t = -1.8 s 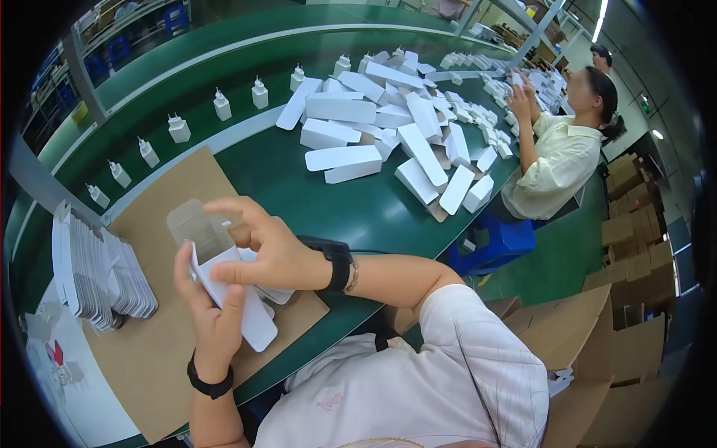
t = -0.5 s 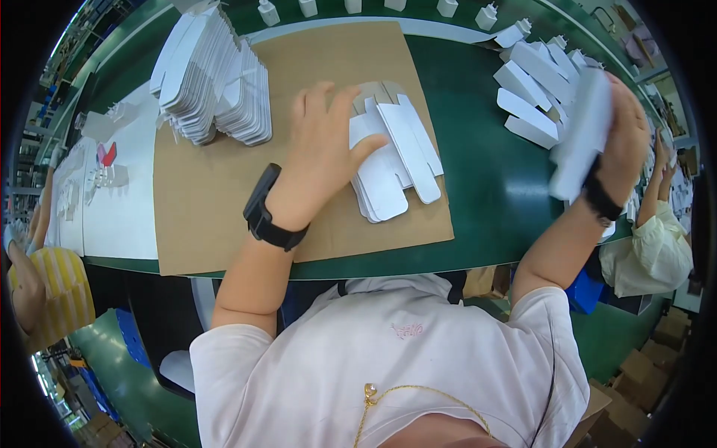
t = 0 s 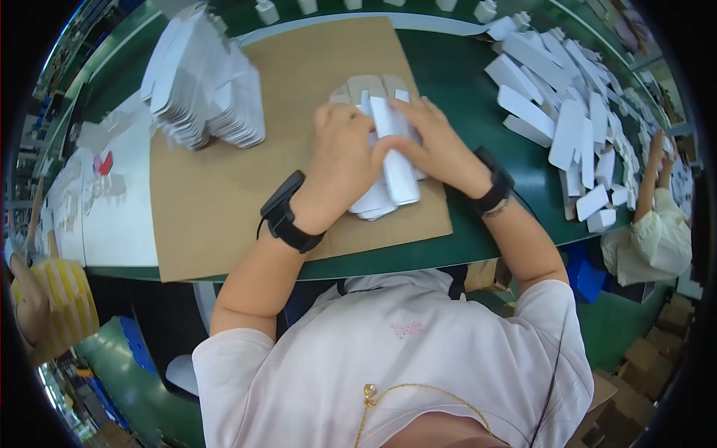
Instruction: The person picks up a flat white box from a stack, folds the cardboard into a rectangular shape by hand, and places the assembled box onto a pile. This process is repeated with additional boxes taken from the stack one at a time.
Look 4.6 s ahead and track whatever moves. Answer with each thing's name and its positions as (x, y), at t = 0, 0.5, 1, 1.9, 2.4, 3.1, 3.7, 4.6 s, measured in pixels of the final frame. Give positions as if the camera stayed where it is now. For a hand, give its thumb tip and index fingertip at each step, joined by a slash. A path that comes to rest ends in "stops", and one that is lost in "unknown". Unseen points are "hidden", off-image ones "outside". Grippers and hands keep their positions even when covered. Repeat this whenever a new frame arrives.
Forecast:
white cardboard box: (394, 148) (386, 149) (381, 140) (377, 140) (389, 140) (386, 157) (383, 136) (386, 160)
left hand: (386, 144)/(370, 132) (348, 119)/(344, 136) (356, 132)/(338, 115) (361, 122)/(351, 124) (368, 114)/(372, 138) (418, 166)/(422, 134) (412, 164)/(366, 90) (394, 143)/(363, 97)
right hand: (393, 142)/(394, 102) (411, 115)/(404, 80) (408, 106)/(399, 76) (414, 105)/(421, 87) (412, 112)/(408, 73) (414, 119)/(419, 108) (395, 142)/(401, 114) (416, 125)/(399, 105)

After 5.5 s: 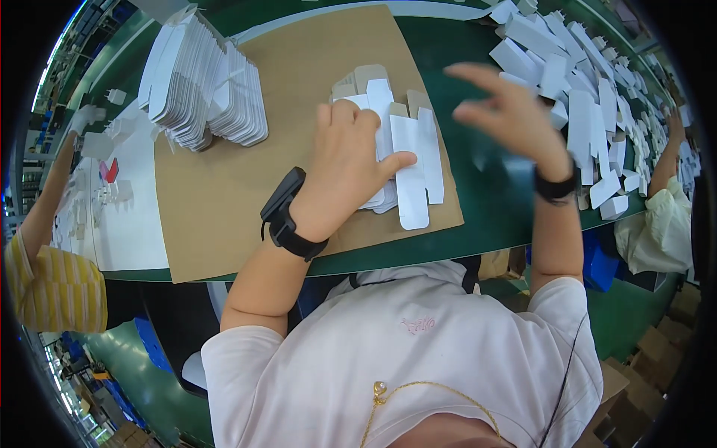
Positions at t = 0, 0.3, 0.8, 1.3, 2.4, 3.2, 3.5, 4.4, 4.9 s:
white cardboard box: (416, 164) (423, 170) (414, 152) (397, 133) (434, 102) (611, 102) stops
white cardboard box: (371, 118) (371, 118) (371, 118) (371, 118) (371, 118) (394, 109) (390, 117) (388, 143) (385, 141)
left hand: (401, 154)/(375, 121) (417, 163)/(393, 141) (441, 186)/(406, 91) (414, 124)/(371, 61) (396, 118)/(346, 65) (391, 118)/(361, 99) (373, 101)/(347, 97) (402, 119)/(363, 71) (398, 127)/(356, 59)
right hand: (466, 110)/(457, 75) (445, 137)/(434, 117) (448, 98)/(439, 82) (432, 81)/(419, 65) (480, 68)/(467, 47) (427, 89)/(435, 81) (420, 93)/(434, 85) (420, 80)/(391, 77) (419, 83)/(395, 69)

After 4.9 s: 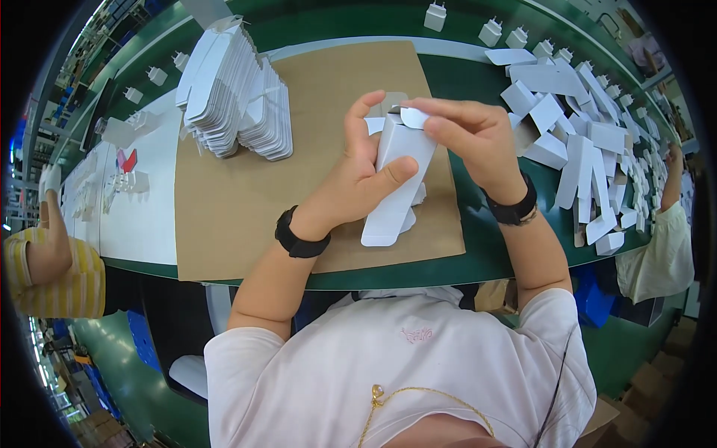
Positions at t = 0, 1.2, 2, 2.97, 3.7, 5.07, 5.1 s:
white cardboard box: (398, 171) (580, 116) (580, 116) (580, 116) hidden hidden hidden
white cardboard box: hidden (408, 132) (391, 178) (418, 170) hidden hidden hidden
white cardboard box: hidden (383, 207) (383, 207) (383, 207) (407, 170) (394, 164) (391, 161)
left hand: (411, 159)/(378, 96) (401, 137)/(379, 122) (402, 147)/(385, 114) (416, 159)/(390, 107) (411, 180)/(389, 121) (416, 160)/(403, 139) (415, 160)/(402, 140)
right hand: (432, 123)/(412, 109) (441, 124)/(444, 108) (417, 132)/(401, 136) (468, 123)/(456, 104) (410, 153)/(411, 125) (415, 141)/(415, 118) (410, 144)/(408, 116)

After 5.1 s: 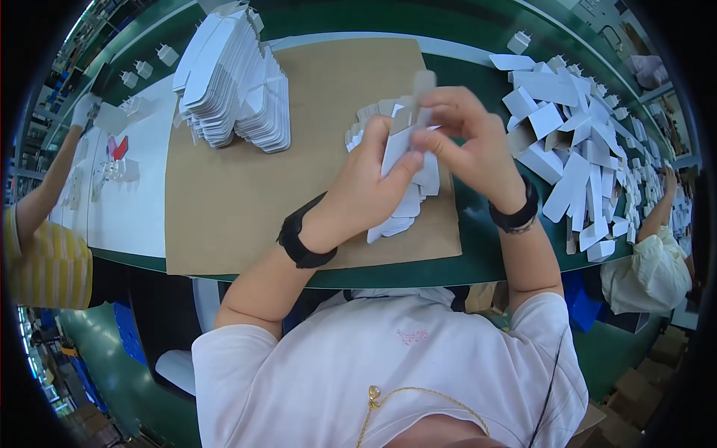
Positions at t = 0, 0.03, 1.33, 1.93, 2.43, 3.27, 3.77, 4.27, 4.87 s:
white cardboard box: (398, 162) (395, 160) (387, 172) hidden hidden hidden hidden hidden hidden
white cardboard box: hidden hidden (427, 167) (427, 167) (402, 134) (395, 176) (396, 173) (584, 114) hidden
white cardboard box: hidden hidden hidden hidden hidden hidden hidden (411, 159) (417, 138)
left hand: (418, 160)/(405, 137) (417, 160)/(403, 138) (426, 157)/(378, 102) (393, 173)/(374, 126) (407, 144)/(391, 143) (408, 134)/(382, 96) (427, 164)/(389, 97) (409, 154)/(383, 98) (405, 153)/(379, 122)
right hand: (419, 141)/(419, 117) (415, 143)/(413, 115) (435, 140)/(405, 118) (497, 99)/(506, 71) (430, 117)/(422, 85) (432, 132)/(416, 117) (443, 128)/(426, 102) (611, 100)/(610, 82) (442, 123)/(442, 99)

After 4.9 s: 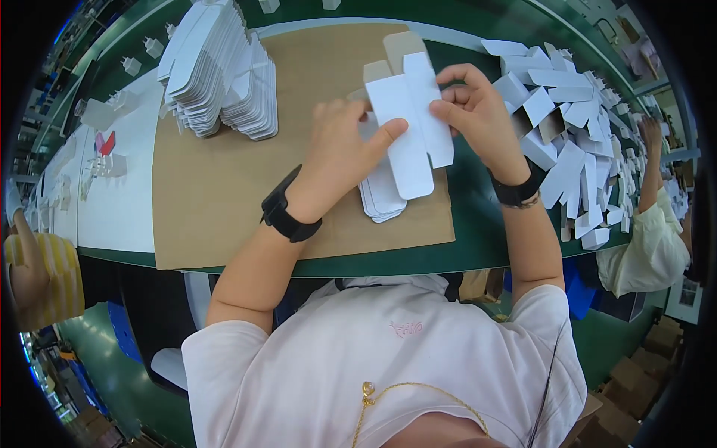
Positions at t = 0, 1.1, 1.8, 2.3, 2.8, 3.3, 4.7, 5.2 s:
white cardboard box: (410, 121) (393, 151) (385, 155) hidden hidden hidden hidden hidden
white cardboard box: hidden hidden hidden (390, 147) (402, 110) (397, 125) (575, 98) hidden
white cardboard box: hidden hidden hidden hidden (383, 195) (383, 195) (383, 195) (400, 134)
left hand: (397, 136)/(370, 105) (401, 116)/(385, 87) (417, 144)/(388, 88) (384, 156)/(355, 93) (403, 126)/(389, 113) (419, 140)/(394, 86) (382, 130)/(356, 78) (391, 139)/(359, 84)
right hand: (435, 106)/(436, 81) (429, 105)/(419, 104) (427, 131)/(414, 114) (560, 83)/(560, 62) (432, 94)/(430, 59) (410, 115)/(424, 89) (613, 83)/(614, 67) (420, 115)/(428, 100)

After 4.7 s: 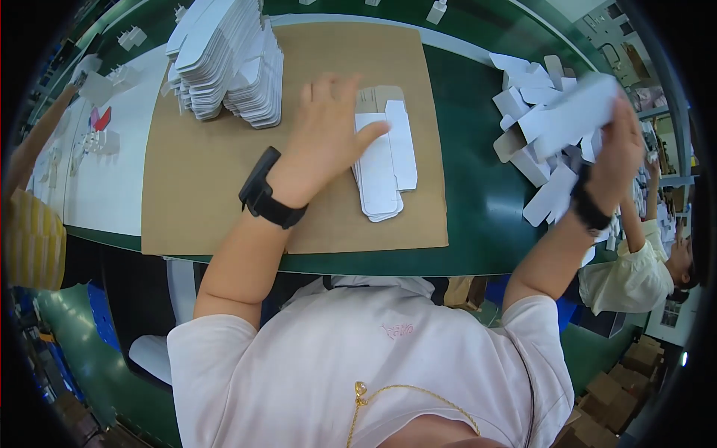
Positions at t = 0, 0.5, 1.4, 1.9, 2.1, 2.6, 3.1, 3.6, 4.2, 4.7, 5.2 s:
white cardboard box: (384, 152) (402, 136) (392, 149) (388, 150) (393, 149) (601, 128) hidden hidden hidden hidden hidden
white cardboard box: hidden (374, 192) (374, 192) (374, 192) (374, 192) (374, 192) (408, 122) (394, 118) (381, 148) (384, 152) (606, 119)
left hand: (382, 130)/(362, 77) (389, 140)/(362, 84) (411, 124)/(391, 83) (412, 138)/(385, 77) (416, 142)/(388, 80) (381, 150)/(367, 86) (394, 134)/(359, 82) (410, 145)/(387, 111) (399, 109)/(376, 78) (407, 142)/(384, 75) (372, 138)/(357, 77)
right hand: (609, 103)/(612, 87) (420, 119)/(429, 105) (420, 109)/(412, 100) (434, 109)/(416, 92) (436, 107)/(419, 91) (635, 111)/(634, 96) (434, 102)/(438, 90) (403, 118)/(426, 115) (425, 103)/(405, 104) (429, 105)/(413, 86) (639, 108)/(636, 94)

